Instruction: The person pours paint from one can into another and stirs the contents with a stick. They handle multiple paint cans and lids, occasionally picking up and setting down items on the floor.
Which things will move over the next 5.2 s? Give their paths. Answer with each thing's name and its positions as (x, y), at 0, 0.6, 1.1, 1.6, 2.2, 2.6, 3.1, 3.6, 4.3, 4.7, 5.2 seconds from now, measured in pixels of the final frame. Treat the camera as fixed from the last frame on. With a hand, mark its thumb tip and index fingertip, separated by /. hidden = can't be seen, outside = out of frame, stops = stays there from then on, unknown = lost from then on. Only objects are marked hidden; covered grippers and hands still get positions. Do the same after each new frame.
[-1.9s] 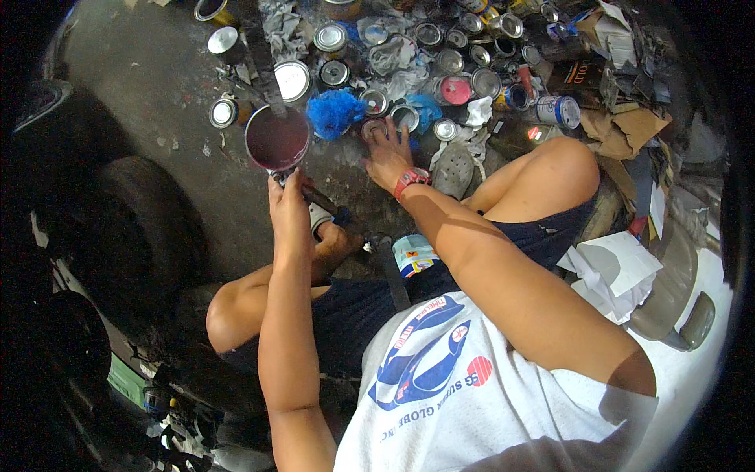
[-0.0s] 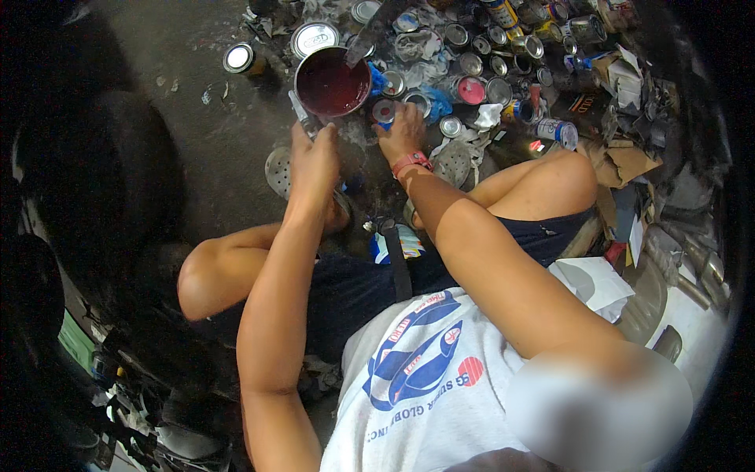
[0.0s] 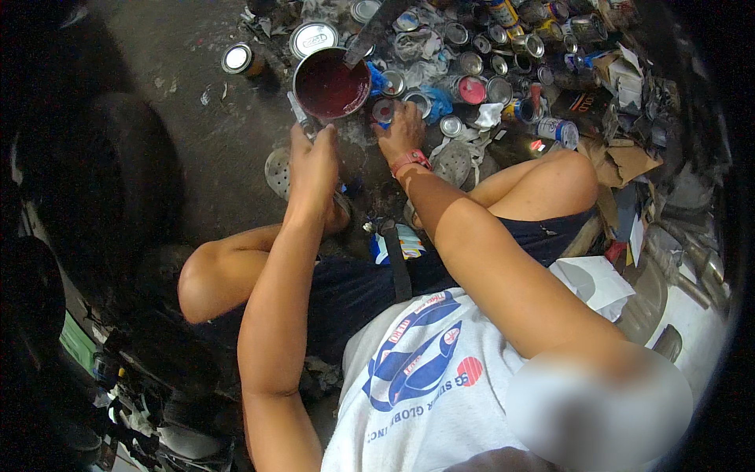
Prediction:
spray gun with metal paint cup: (329, 92) (327, 94) (326, 94) (326, 94) (333, 93) (335, 92) (340, 89) (344, 87) (334, 86) stops
flat metal stirring stick: (374, 31) (371, 36) (369, 37) (372, 35) (380, 37) (385, 35) (396, 31) (405, 28) (390, 25) stops
small red-stained can lid: (385, 111) (381, 112) (380, 112) (382, 110) (397, 79) stops
crumpled blue plastic piece: (385, 124) (385, 124) (385, 124) (385, 124) (385, 124) (390, 117) (386, 117) (390, 114) (408, 92) (498, 45) (517, 76)
right hand: (375, 126)/(394, 105) (371, 122)/(392, 103) (370, 124)/(391, 104) (371, 120)/(394, 102) (386, 87)/(405, 71) (383, 120)/(405, 102) (389, 124)/(396, 114) (393, 118)/(399, 110) (417, 94)/(424, 88) (499, 50)/(504, 45) (526, 71)/(523, 65)

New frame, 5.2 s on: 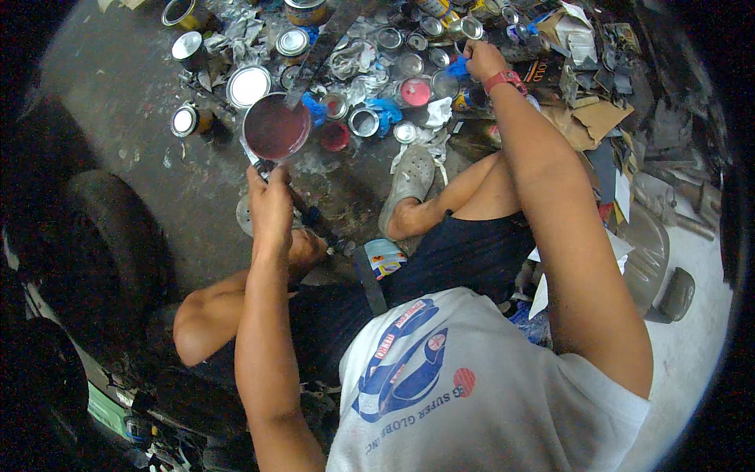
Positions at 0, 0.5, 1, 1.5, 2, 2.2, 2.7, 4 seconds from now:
flat metal stirring stick: (316, 55) (314, 57) (315, 54) (321, 61) (330, 61) (327, 61) (335, 55) (305, 148)
small red-stained can lid: (335, 106) (335, 106) (328, 105) (347, 107) (332, 135) (333, 135) stops
right hand: (470, 58)/(466, 52) (426, 77)/(419, 59) (335, 115)/(331, 92) (342, 121)/(345, 96) (333, 146)/(332, 128) (335, 152)/(333, 133) (330, 126)/(335, 101) (293, 177)/(302, 154)

